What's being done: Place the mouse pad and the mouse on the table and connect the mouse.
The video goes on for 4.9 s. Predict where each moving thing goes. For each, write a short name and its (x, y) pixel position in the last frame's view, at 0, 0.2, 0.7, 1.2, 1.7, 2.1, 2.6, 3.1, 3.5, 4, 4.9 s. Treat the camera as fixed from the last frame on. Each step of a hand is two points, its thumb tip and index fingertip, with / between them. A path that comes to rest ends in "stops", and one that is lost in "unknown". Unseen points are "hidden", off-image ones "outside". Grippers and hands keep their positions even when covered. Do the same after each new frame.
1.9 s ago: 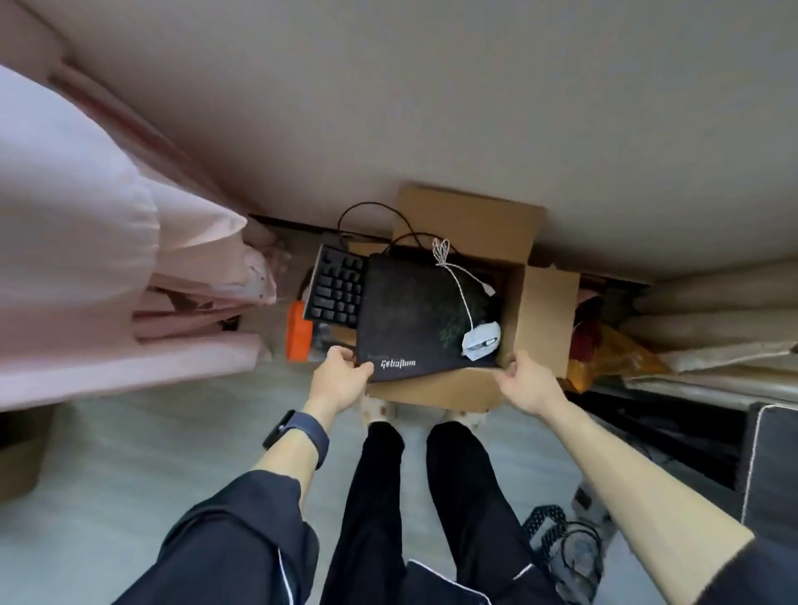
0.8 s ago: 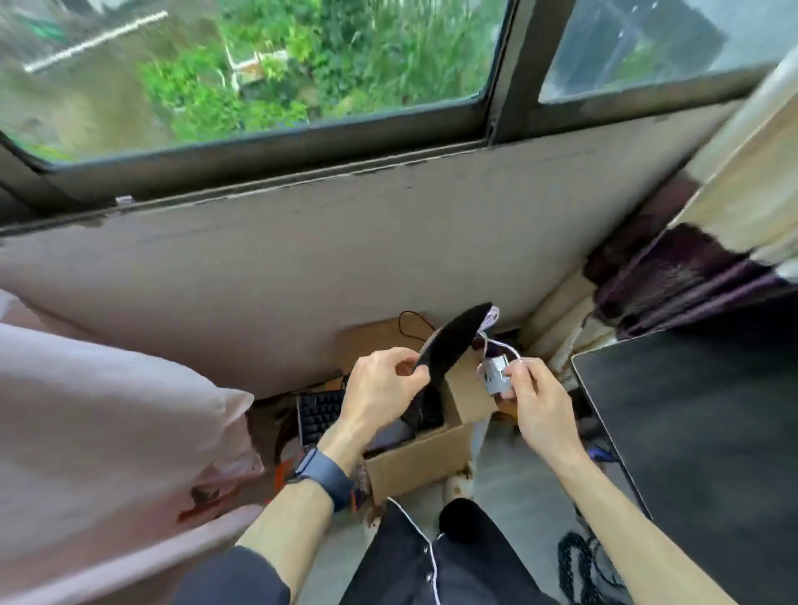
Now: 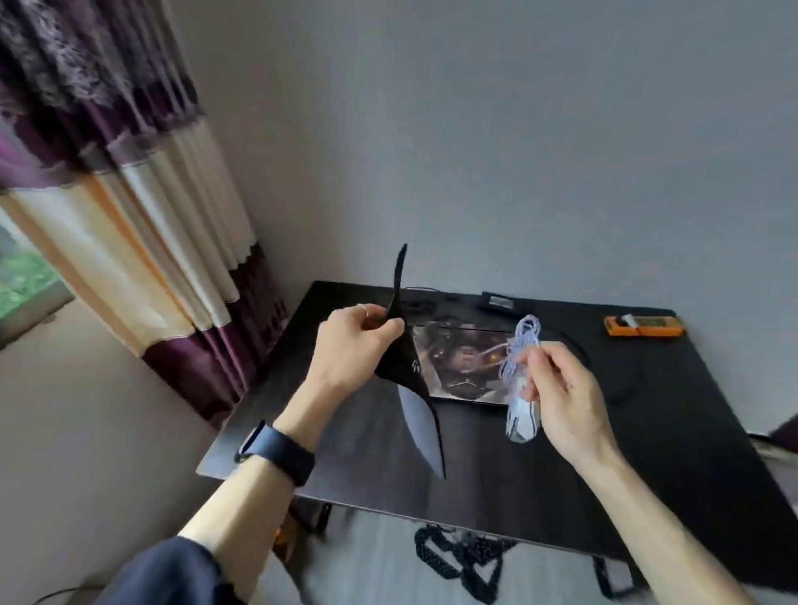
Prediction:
black mouse pad with green pattern: (407, 368) (540, 373) (731, 392) (624, 485) (618, 478) (628, 476) (659, 489) stops
white wired mouse: (522, 414) (725, 460) outside outside outside outside outside outside outside (703, 487) (658, 488)
left hand: (400, 319)/(402, 327) (563, 327)/(553, 335) (758, 367)/(749, 378) (604, 477)/(593, 474) (625, 497)/(592, 477) (780, 596)/(740, 562) outside/(792, 553) outside (678, 427)/(703, 434) (653, 461)/(645, 458) (659, 467)/(603, 469)
right hand: (534, 352)/(519, 367) (705, 377)/(691, 393) outside outside outside outside outside outside outside (684, 461)/(678, 469) (634, 433)/(640, 448)

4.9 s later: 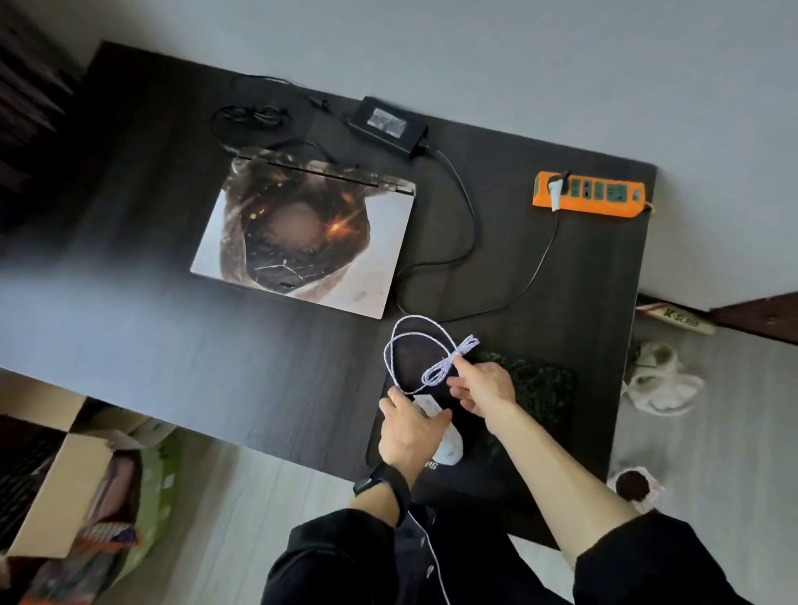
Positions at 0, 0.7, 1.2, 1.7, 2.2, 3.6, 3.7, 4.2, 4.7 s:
white wired mouse: (439, 432) (489, 435) (494, 431) (494, 431) (500, 432) (496, 401) (496, 397) (493, 395) (491, 404)
left hand: (453, 410)/(399, 394) (498, 422)/(474, 382) (471, 330)/(466, 304) (444, 323)/(437, 323) (398, 280)/(370, 241) (406, 258)/(391, 215) (405, 260)/(392, 213) (399, 267)/(392, 218) (385, 284)/(380, 235)
right hand: (455, 357)/(455, 375) (541, 276)/(556, 274) (483, 332)/(485, 320) (450, 330)/(449, 343) (454, 245)/(447, 254) (419, 259)/(422, 274) (419, 261)/(422, 277) (416, 255)/(420, 273) (400, 272)/(404, 290)

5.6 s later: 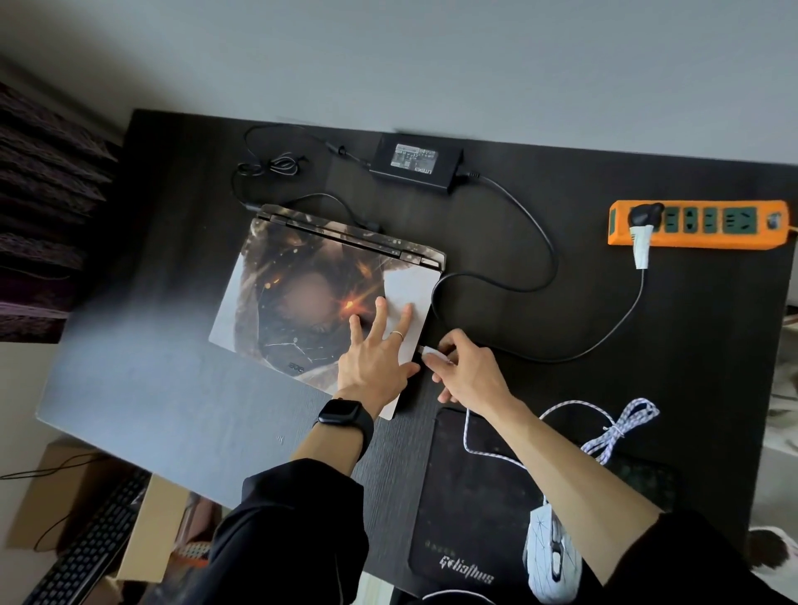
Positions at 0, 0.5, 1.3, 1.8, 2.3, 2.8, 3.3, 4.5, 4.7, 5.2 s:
black mouse pad with green pattern: (530, 514) (530, 514) (530, 514) (530, 514) (530, 514) (530, 514) (530, 514) (530, 514) (531, 518) (540, 541)
white wired mouse: (554, 554) (553, 552) (549, 561) (536, 569) (566, 519) (568, 520) (555, 539) (532, 524) stops
left hand: (418, 364)/(408, 303) (416, 364)/(406, 304) (417, 364)/(408, 304) (418, 362)/(408, 306) (417, 366)/(412, 305) (409, 425)/(411, 320) (393, 410)/(392, 333) (376, 430)/(387, 381) (414, 506)/(406, 459) (441, 568)/(429, 502)
right hand: (427, 352)/(438, 358) (443, 359)/(436, 351) (444, 358)/(437, 358) (443, 359)/(439, 359) (438, 354)/(431, 355) (438, 355)/(432, 354) (445, 357)/(450, 349) (519, 547)/(578, 556) outside outside

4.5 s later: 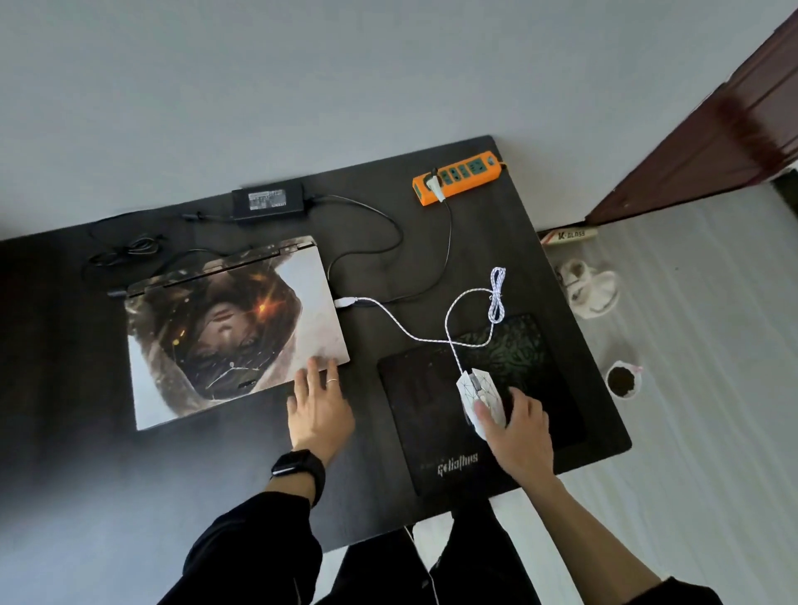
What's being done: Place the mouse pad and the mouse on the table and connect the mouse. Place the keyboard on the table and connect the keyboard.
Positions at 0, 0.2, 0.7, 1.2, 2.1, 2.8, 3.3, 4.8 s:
left hand: (339, 401)/(328, 361) (399, 437)/(374, 413) (442, 468)/(408, 433) (453, 511)/(432, 484) outside outside outside unknown
right hand: (479, 407)/(514, 393) (538, 418)/(576, 404) (572, 417)/(581, 420) (528, 459)/(519, 442) outside outside outside unknown

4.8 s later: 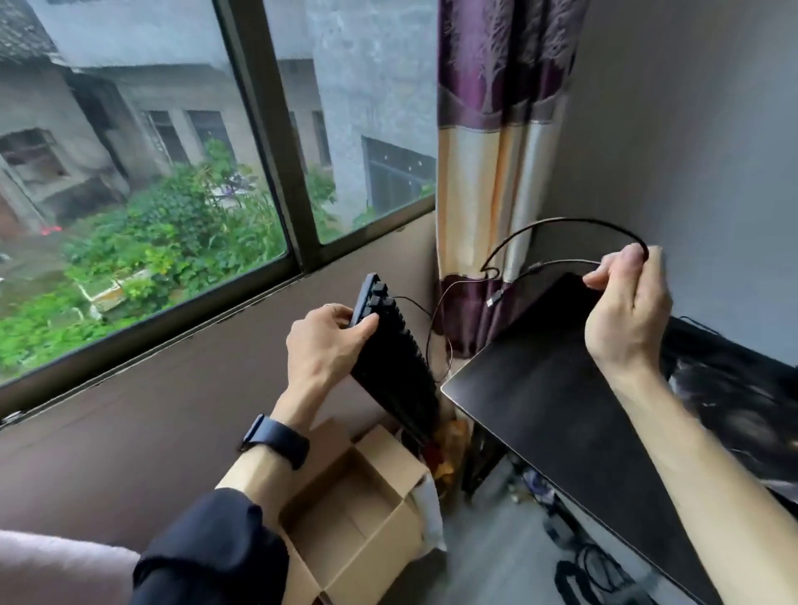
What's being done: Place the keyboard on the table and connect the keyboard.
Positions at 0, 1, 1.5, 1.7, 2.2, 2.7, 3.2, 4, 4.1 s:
black wired keyboard: (397, 359) (699, 511) (711, 523) (720, 528) (743, 563) (779, 566) (729, 573) (747, 593) (745, 589)
left hand: (374, 312)/(361, 317) (621, 438)/(612, 450) (622, 448)/(605, 434) (635, 449)/(617, 435) (650, 472)/(627, 457) outside (658, 284)/(667, 294) (594, 400)/(618, 406) (590, 399)/(613, 405)
right hand: (636, 249)/(602, 267) outside outside outside outside outside (796, 483)/outside (684, 438)/(685, 450) (678, 443)/(687, 455)

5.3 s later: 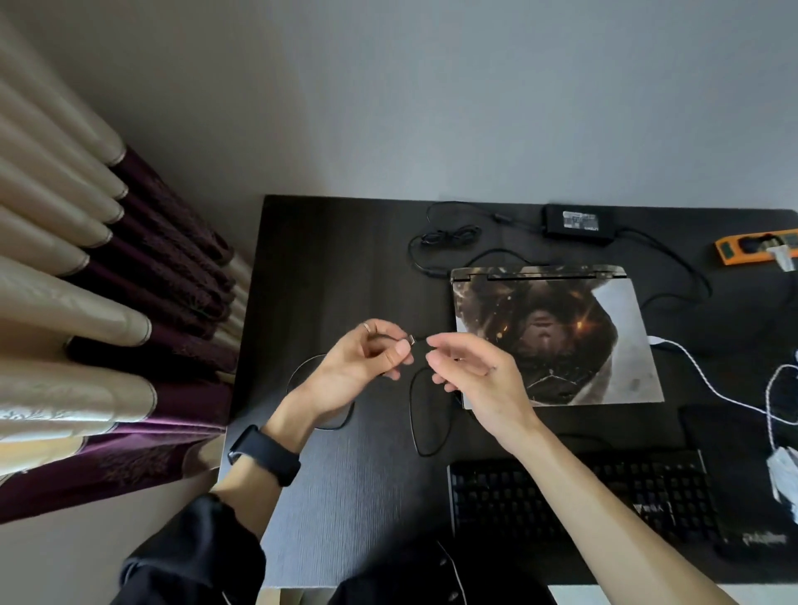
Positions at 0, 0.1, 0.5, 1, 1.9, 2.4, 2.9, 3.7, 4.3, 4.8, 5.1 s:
black wired keyboard: (583, 501) (585, 507) (592, 515) (585, 507) (551, 490) (510, 484) (484, 477) stops
left hand: (409, 348)/(409, 341) (401, 345)/(403, 349) (406, 364)/(411, 374) (411, 361)/(411, 356) (426, 342)/(429, 335) (421, 350)/(438, 326) (419, 348)/(429, 340) (428, 347)/(438, 340) (424, 346)/(438, 339) (435, 344)/(436, 337) (440, 345)/(444, 337)
right hand: (433, 358)/(429, 344) (422, 364)/(416, 346) (414, 370)/(410, 348) (448, 363)/(457, 360) (435, 417)/(423, 399) (472, 340)/(468, 329) (467, 324)/(467, 317) (467, 324)/(467, 317) (462, 320)/(463, 294) stops

